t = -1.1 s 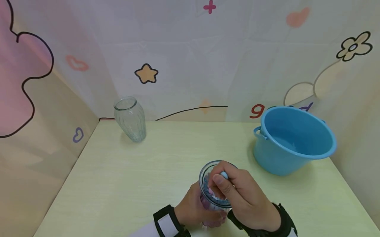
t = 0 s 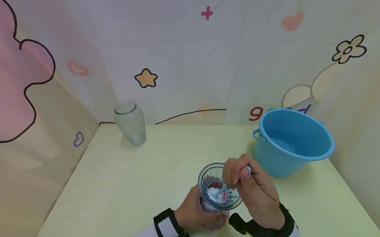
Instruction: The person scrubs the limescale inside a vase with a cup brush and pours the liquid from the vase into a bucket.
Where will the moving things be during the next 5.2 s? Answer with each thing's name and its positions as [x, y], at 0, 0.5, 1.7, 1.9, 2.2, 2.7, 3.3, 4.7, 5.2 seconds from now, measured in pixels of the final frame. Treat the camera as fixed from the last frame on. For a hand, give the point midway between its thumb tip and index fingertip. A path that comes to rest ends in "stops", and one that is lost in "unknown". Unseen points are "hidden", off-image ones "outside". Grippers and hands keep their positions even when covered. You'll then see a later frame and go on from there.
cup brush with white sponge head and blue handle: [226, 188] [227, 191] [219, 195] [220, 195] [222, 194] [223, 194] [219, 186] [224, 188] [229, 185]
right hand: [237, 171] [237, 175] [214, 180] [217, 180] [224, 177] [230, 182] [211, 185] [229, 169] [239, 164]

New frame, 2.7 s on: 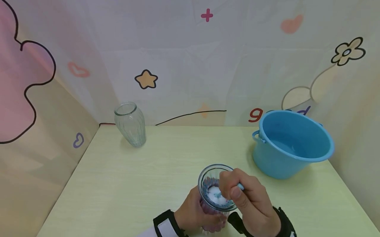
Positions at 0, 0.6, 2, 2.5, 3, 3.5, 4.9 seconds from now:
cup brush with white sponge head and blue handle: [223, 196] [219, 187] [224, 189] [228, 186] [229, 190] [231, 190] [239, 188]
right hand: [230, 183] [211, 186] [229, 170] [239, 166] [243, 170] [260, 175] [280, 175]

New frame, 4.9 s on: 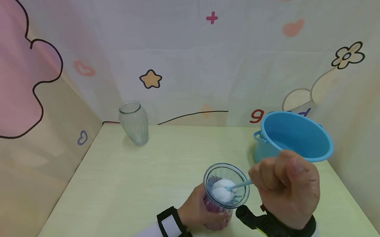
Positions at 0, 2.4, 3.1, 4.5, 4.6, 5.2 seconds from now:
cup brush with white sponge head and blue handle: [243, 184] [278, 159] [258, 155] [240, 156] [240, 156] [241, 161]
right hand: [283, 171] [327, 190] [265, 155] [251, 156] [252, 157] [256, 164]

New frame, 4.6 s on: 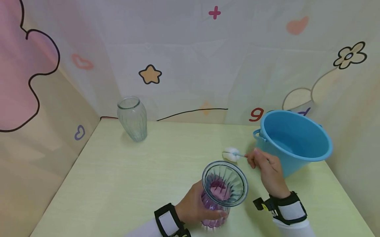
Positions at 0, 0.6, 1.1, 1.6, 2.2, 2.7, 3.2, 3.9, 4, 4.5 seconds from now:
cup brush with white sponge head and blue handle: [245, 157] [246, 161] [245, 161] [248, 169] [245, 173] [246, 174] [251, 169] stops
right hand: [252, 156] [255, 163] [257, 166] [256, 176] [255, 184] [252, 181] [235, 180] [212, 193] stops

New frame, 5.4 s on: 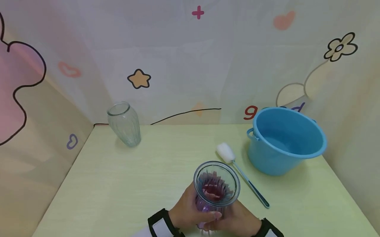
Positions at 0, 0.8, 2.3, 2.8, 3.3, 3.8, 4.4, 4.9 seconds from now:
blue and purple ribbed glass vase: [214, 196] [233, 172] [258, 147] [254, 147] [254, 146] [257, 144] [261, 141] [263, 142]
left hand: [219, 189] [229, 168] [232, 161] [230, 157] [233, 152] [242, 148] [252, 145] [257, 148]
right hand: [207, 196] [222, 177] [255, 143] [255, 140] [257, 139] [261, 138] [266, 135] [267, 137]

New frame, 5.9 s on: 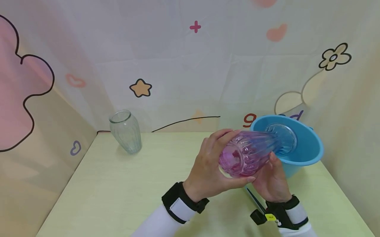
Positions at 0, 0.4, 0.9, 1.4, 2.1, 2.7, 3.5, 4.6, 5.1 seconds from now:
blue and purple ribbed glass vase: [256, 148] [254, 148] [254, 149] [248, 154] [240, 157] [222, 161] [179, 158] [131, 160] [111, 155]
left hand: [245, 155] [238, 156] [229, 159] [223, 164] [222, 171] [219, 172] [188, 168] [145, 170] [126, 165]
right hand: [261, 143] [256, 144] [251, 146] [243, 149] [234, 156] [216, 164] [191, 167] [148, 164] [135, 159]

